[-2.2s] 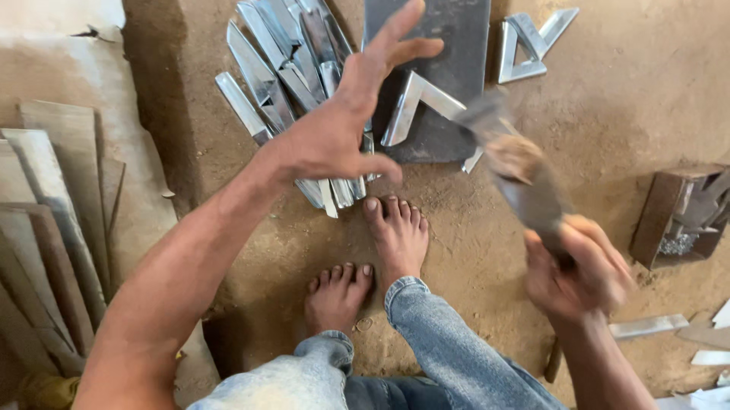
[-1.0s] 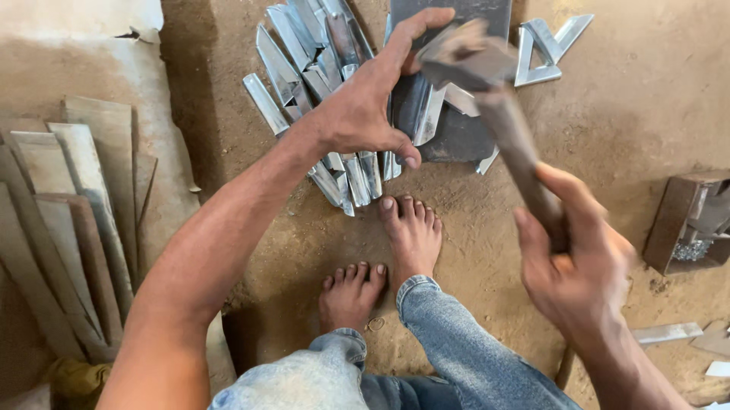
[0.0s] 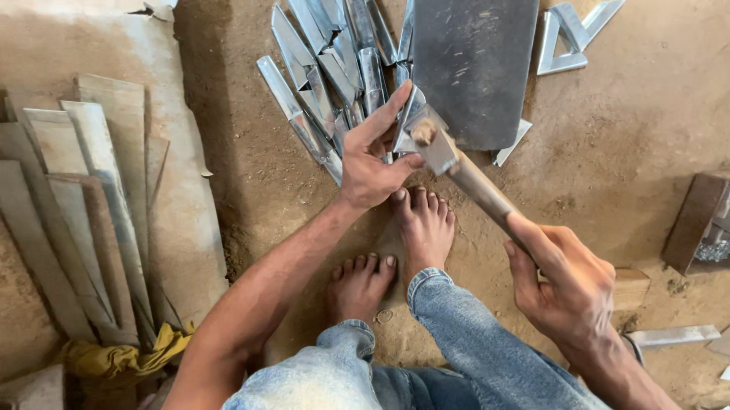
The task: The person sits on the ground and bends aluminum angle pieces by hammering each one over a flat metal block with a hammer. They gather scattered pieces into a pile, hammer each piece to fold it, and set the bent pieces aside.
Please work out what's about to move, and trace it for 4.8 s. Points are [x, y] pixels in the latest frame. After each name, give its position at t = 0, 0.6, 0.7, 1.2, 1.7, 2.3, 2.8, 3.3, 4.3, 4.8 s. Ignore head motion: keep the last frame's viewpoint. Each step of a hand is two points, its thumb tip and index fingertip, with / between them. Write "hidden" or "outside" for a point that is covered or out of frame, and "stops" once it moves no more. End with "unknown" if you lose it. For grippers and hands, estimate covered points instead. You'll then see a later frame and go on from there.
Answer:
hammer with wooden handle: [473, 182] [513, 183] [481, 202] [468, 175] [465, 218] [472, 205] [490, 195] [490, 195] [462, 210] [502, 227]
aluminum angle piece: [408, 123] [417, 143] [411, 117] [407, 122] [577, 40] hidden hidden hidden hidden hidden
aluminum angle piece: [291, 108] [291, 108] [291, 108] [291, 108] [293, 107] [296, 106] [423, 214] [424, 198] [417, 178] [421, 137]
left hand: [425, 160]/[402, 89] [428, 176]/[419, 125] [424, 165]/[413, 105] [417, 156]/[408, 96] [344, 28]/outside [299, 91]/[258, 59] [413, 223]/[420, 162] [430, 167]/[437, 165] [422, 200]/[391, 122] [421, 170]/[411, 81]
right hand: [505, 240]/[511, 210] [538, 252]/[559, 223] [525, 261]/[541, 236] [514, 248]/[521, 218] [486, 276]/[494, 257] [474, 241]/[476, 223] [434, 250]/[449, 194] [436, 238]/[453, 213] [463, 252]/[484, 228] [517, 286]/[545, 257]

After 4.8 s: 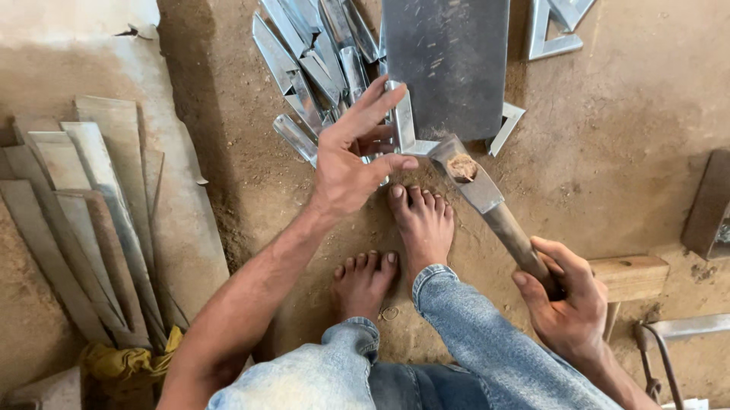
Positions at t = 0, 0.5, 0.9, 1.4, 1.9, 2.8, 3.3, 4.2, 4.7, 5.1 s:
hammer with wooden handle: [497, 216] [468, 181] [452, 181] [447, 192] [454, 186] [579, 157] [558, 172] [499, 101] [500, 96] [495, 161]
aluminum angle piece: [406, 131] [403, 117] [404, 109] [406, 113] [404, 106] [442, 30] [436, 174] [426, 88] stops
left hand: [411, 164]/[391, 76] [404, 155]/[403, 67] [406, 152]/[397, 67] [411, 152]/[398, 61] [400, 150]/[395, 64] [454, 112]/outside [443, 221]/[444, 142] [424, 175]/outside [420, 176]/outside [410, 165]/outside
right hand: [522, 277]/[548, 246] [496, 243]/[512, 211] [496, 236]/[515, 211] [495, 240]/[512, 211] [499, 234]/[514, 207] [560, 242]/[612, 208] [612, 266]/[643, 218] [543, 191]/[568, 154] [543, 187]/[572, 156] [517, 205]/[537, 198]

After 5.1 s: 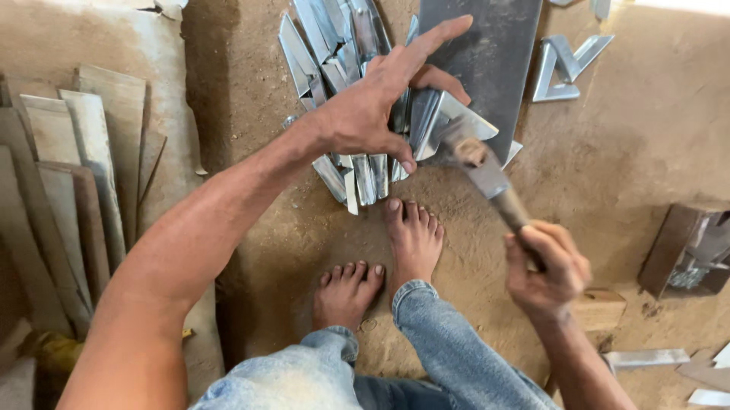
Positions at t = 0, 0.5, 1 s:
hammer with wooden handle: [497, 191] [563, 205] [528, 212]
aluminum angle piece: [445, 114] [468, 103] [464, 110]
left hand: [416, 184]/[448, 27] [487, 119]/[456, 36] [429, 191]/[456, 33]
right hand: [507, 234]/[527, 230] [549, 260]/[573, 260] [526, 235]/[546, 237]

